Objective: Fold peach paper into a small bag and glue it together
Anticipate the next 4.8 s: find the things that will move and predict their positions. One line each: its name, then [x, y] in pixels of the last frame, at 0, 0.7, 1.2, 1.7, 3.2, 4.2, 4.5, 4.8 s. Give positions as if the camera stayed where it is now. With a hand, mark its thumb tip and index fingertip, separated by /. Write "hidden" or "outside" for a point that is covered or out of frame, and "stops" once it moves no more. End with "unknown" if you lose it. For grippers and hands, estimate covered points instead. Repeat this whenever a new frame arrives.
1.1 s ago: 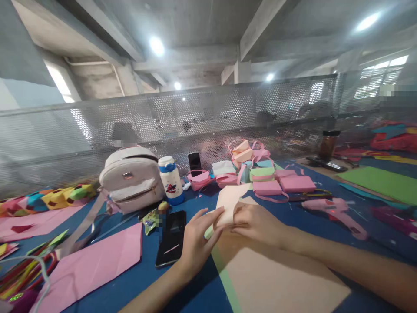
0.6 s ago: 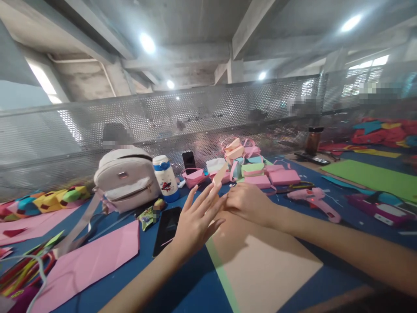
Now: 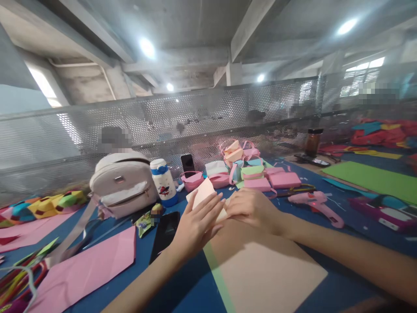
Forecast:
folded peach paper: [210, 198] [220, 202] [226, 206] [221, 246] [214, 206] [210, 203] stops
left hand: [222, 222]/[228, 202] [210, 220]/[199, 195] [204, 213]/[204, 205] [204, 207]/[209, 204] [218, 225]/[224, 210] [219, 226]/[227, 222] stops
right hand: [225, 214]/[226, 220] [232, 215]/[231, 222] [236, 217]/[235, 226] [232, 216]/[230, 219] [225, 219]/[225, 226] [226, 225]/[225, 227] stops

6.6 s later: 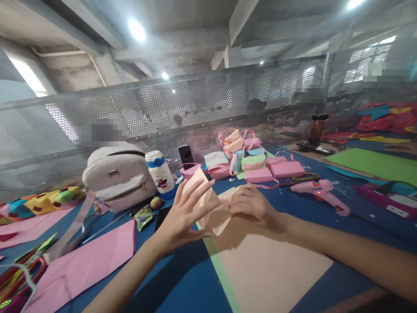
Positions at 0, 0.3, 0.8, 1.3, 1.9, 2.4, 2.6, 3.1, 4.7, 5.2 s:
folded peach paper: [212, 209] [213, 217] [219, 227] [218, 233] [222, 231] [217, 235] [218, 226] [219, 226] [221, 203] [221, 207]
left hand: [216, 231]/[223, 201] [206, 223]/[221, 191] [206, 255]/[212, 244] [199, 278]/[211, 259] [206, 294]/[230, 253] [191, 273]/[205, 264] [214, 275]/[235, 258] [217, 271]/[233, 249] [228, 230]/[201, 197] [214, 218]/[206, 194]
right hand: [234, 213]/[229, 215] [232, 212]/[227, 219] [229, 229]/[231, 233] [235, 245]/[240, 244] [256, 262]/[257, 257] [241, 237]/[244, 240] [239, 243]/[245, 244] [241, 253]/[252, 250] [240, 226]/[241, 227] [237, 232]/[239, 233]

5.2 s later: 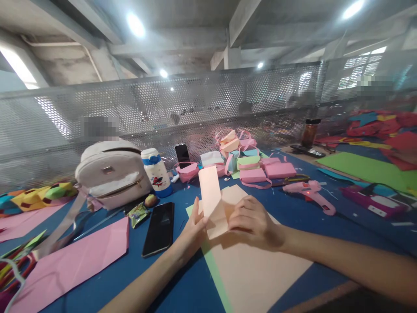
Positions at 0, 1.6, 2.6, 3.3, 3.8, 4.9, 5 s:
folded peach paper: [215, 205] [205, 207] [199, 208] stops
pink hot glue gun: [310, 191] [302, 218] [244, 232] [243, 231] [245, 230] [252, 226] [253, 226]
left hand: [208, 215]/[201, 193] [201, 208]/[195, 196] [199, 208]/[195, 197] stops
right hand: [229, 229]/[230, 229] [292, 242]/[305, 254] [241, 242]/[250, 262] [242, 240]/[256, 264] [242, 239]/[259, 265] [251, 237]/[270, 268] [252, 237]/[271, 269]

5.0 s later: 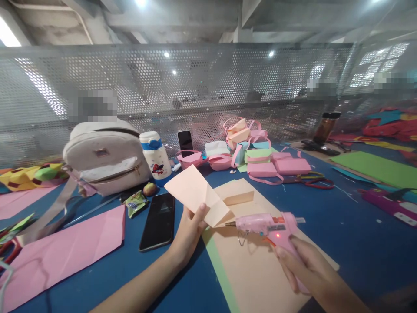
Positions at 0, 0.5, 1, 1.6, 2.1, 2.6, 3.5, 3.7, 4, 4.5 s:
pink hot glue gun: [276, 230] [279, 231] [282, 232] [286, 233] [289, 239] [289, 237] [287, 238] [288, 239] [286, 240] [291, 236]
right hand: [271, 242]/[292, 279] [275, 241]/[298, 281] [278, 241]/[295, 275] [281, 244]/[306, 283] [284, 256]/[300, 289] [286, 253]/[305, 288] [287, 256]/[305, 291] [287, 257]/[307, 293] [285, 257]/[302, 291] [287, 253]/[309, 287]

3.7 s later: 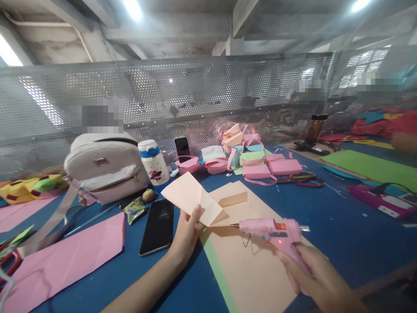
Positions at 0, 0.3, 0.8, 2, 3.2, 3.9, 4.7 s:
pink hot glue gun: [278, 236] [276, 236] [280, 232] [308, 190] [319, 199] stops
left hand: [200, 201]/[198, 194] [199, 201]/[198, 193] [200, 201]/[198, 193] [200, 201]/[197, 193] [199, 203]/[199, 194] [205, 207]/[201, 193] [206, 208]/[202, 196]
right hand: [278, 253]/[298, 285] [276, 252]/[292, 283] [277, 248]/[298, 279] [311, 195]/[309, 202] [231, 216]/[234, 217] [234, 220]/[237, 221] [234, 222]/[233, 222]

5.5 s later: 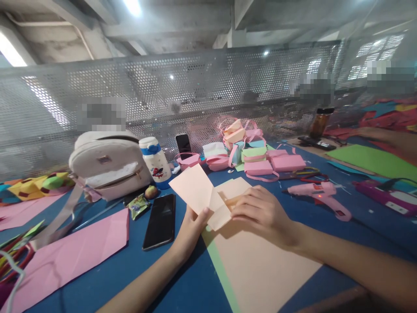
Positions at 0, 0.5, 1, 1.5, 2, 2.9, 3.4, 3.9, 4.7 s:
right hand: [233, 217]/[233, 217] [234, 218]/[234, 218] [233, 218]/[234, 218] [236, 217]/[234, 219] [241, 210]/[242, 214] [241, 211]/[241, 214] [240, 214]/[238, 216] [253, 206]/[259, 218] [225, 233]/[236, 237]

